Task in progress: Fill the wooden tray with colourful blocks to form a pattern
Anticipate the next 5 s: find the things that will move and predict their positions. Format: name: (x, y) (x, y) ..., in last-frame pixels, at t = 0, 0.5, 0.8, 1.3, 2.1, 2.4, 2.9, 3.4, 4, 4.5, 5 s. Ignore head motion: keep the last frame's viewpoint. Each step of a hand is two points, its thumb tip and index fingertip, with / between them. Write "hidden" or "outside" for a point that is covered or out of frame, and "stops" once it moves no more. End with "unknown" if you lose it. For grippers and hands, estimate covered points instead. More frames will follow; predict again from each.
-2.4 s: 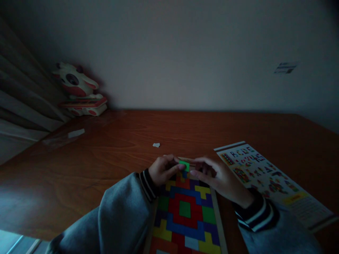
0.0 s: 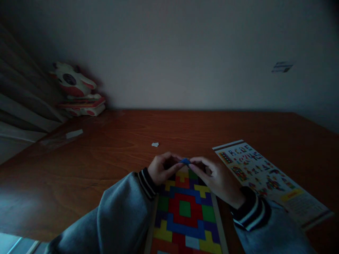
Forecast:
blue block: (185, 162) (186, 167) stops
white block: (155, 145) (155, 145) (155, 145) (155, 145) (158, 148) (159, 149) (176, 153) (178, 154) (168, 147) stops
left hand: (183, 165)/(182, 161) (183, 169)/(187, 169) (184, 174)/(189, 172) (184, 177)/(189, 176) (156, 149)/(160, 148) (159, 150)/(162, 149) (175, 156)/(174, 151) (178, 157)/(176, 154) (172, 149)/(168, 146) (173, 151)/(170, 148) (173, 151)/(170, 148)
right hand: (191, 166)/(188, 164) (193, 165)/(190, 165) (193, 164)/(192, 163) (193, 166)/(191, 164) (203, 153)/(200, 152) (225, 143)/(222, 144) (211, 151)/(211, 146) (184, 158)/(182, 157) (187, 162)/(183, 161) (185, 166)/(180, 164) (183, 169)/(180, 169)

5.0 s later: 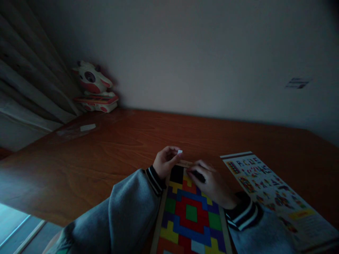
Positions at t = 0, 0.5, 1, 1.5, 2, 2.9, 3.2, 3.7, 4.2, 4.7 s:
wooden puzzle tray: (192, 212) (192, 212) (192, 212) (192, 212) (192, 212) (192, 212) (192, 212) (192, 212) (192, 212) (190, 224)
assembled pattern of colourful blocks: (192, 213) (192, 213) (192, 213) (192, 213) (192, 213) (192, 213) (192, 213) (192, 213) (192, 213) (191, 223)
green block: (200, 179) (200, 179) (200, 179) (200, 179) (200, 179) (200, 179) (200, 179) (200, 179) (200, 179) (202, 186)
white block: (180, 152) (181, 155) (188, 164) (187, 167) (186, 169) (187, 170) (187, 171) (187, 172) (187, 172) (189, 179)
left hand: (184, 155)/(180, 152) (185, 157)/(181, 156) (190, 165)/(188, 165) (184, 159)/(183, 156) (184, 160)/(185, 158) (185, 163)/(187, 163) (186, 164)/(187, 163) (181, 162)/(184, 158) (169, 167)/(174, 163) (160, 194)/(166, 184)
right hand: (190, 173)/(188, 173) (193, 169)/(191, 167) (193, 169)/(192, 165) (193, 169)/(190, 165) (191, 171)/(187, 166) (193, 169)/(190, 168) (192, 168)/(191, 168) (203, 160)/(200, 159) (216, 174)/(214, 165) (222, 212)/(220, 194)

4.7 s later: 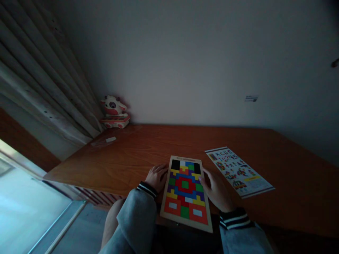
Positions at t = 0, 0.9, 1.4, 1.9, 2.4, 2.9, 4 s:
left hand: (166, 173)/(169, 168) (168, 173)/(172, 169) (172, 179)/(176, 175) (168, 179)/(172, 170) (167, 180)/(172, 172) stops
right hand: (201, 177)/(201, 169) (201, 179)/(199, 173) (201, 183)/(199, 176) (202, 187)/(201, 178) (204, 187)/(204, 178) (207, 186)/(206, 180) (204, 189)/(204, 177)

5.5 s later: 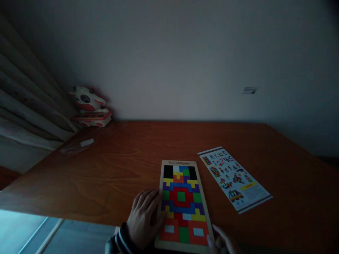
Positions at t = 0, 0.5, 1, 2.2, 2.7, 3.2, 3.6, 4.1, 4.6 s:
wooden puzzle tray: hidden hidden (157, 157) (179, 160) (194, 177) (183, 176) (176, 171) (185, 175) (187, 175)
left hand: (162, 211)/(163, 194) (170, 199)/(172, 186) (119, 182)/(121, 175) (146, 190)/(147, 178) (134, 183)/(133, 174) (138, 189)/(133, 175) (136, 185)/(133, 176) stops

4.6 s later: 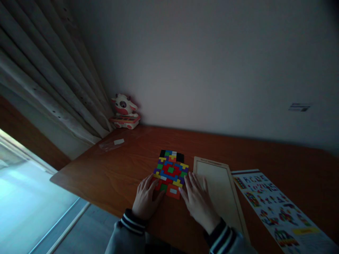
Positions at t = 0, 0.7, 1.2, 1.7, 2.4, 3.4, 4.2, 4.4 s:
left hand: (162, 190)/(160, 179) (159, 188)/(157, 179) (155, 185)/(156, 179) (164, 190)/(164, 182) (166, 192)/(163, 179) (164, 192)/(166, 183) (168, 197)/(169, 186) (168, 197)/(173, 190)
right hand: (181, 190)/(184, 178) (183, 197)/(181, 189) (208, 212)/(206, 202) (216, 223)/(220, 206) (217, 222)/(220, 208) (214, 225)/(219, 209) stops

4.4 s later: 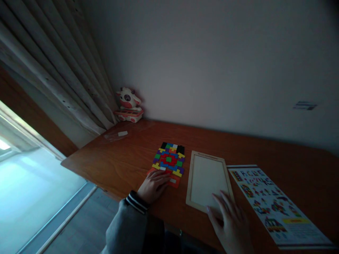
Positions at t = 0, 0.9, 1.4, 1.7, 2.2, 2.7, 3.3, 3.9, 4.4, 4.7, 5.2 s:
left hand: (167, 184)/(172, 178) (168, 185)/(173, 180) (169, 187)/(172, 180) (170, 188)/(172, 180) (170, 189)/(173, 183) (169, 189)/(174, 185) (168, 186)/(172, 182) (170, 190)/(171, 183) (170, 190)/(171, 182) stops
right hand: (209, 210)/(214, 196) (209, 210)/(213, 196) (210, 209)/(213, 197) (210, 209)/(214, 197) (184, 199)/(180, 189) (176, 189)/(171, 183) (177, 187)/(176, 185) (180, 188)/(174, 181) (175, 188)/(174, 185) (176, 188)/(175, 187) (176, 189)/(176, 188)

